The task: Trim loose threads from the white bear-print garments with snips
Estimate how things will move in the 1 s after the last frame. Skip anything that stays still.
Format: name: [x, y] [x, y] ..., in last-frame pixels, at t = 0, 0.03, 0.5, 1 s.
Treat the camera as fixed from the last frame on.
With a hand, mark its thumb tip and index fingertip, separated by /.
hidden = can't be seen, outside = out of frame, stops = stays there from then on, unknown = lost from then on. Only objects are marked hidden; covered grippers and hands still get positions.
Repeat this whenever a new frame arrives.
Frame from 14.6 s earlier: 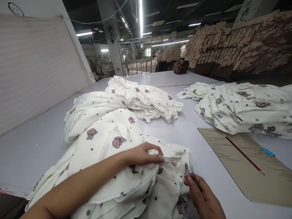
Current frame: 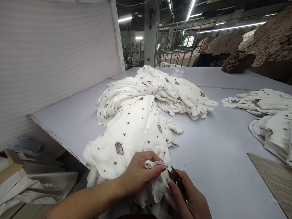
thread snips: [178, 183] [177, 182] [172, 179] [170, 177]
right hand: [168, 180]/[166, 176] [168, 180]/[166, 176] [164, 179]/[162, 177] [165, 177]/[162, 181]

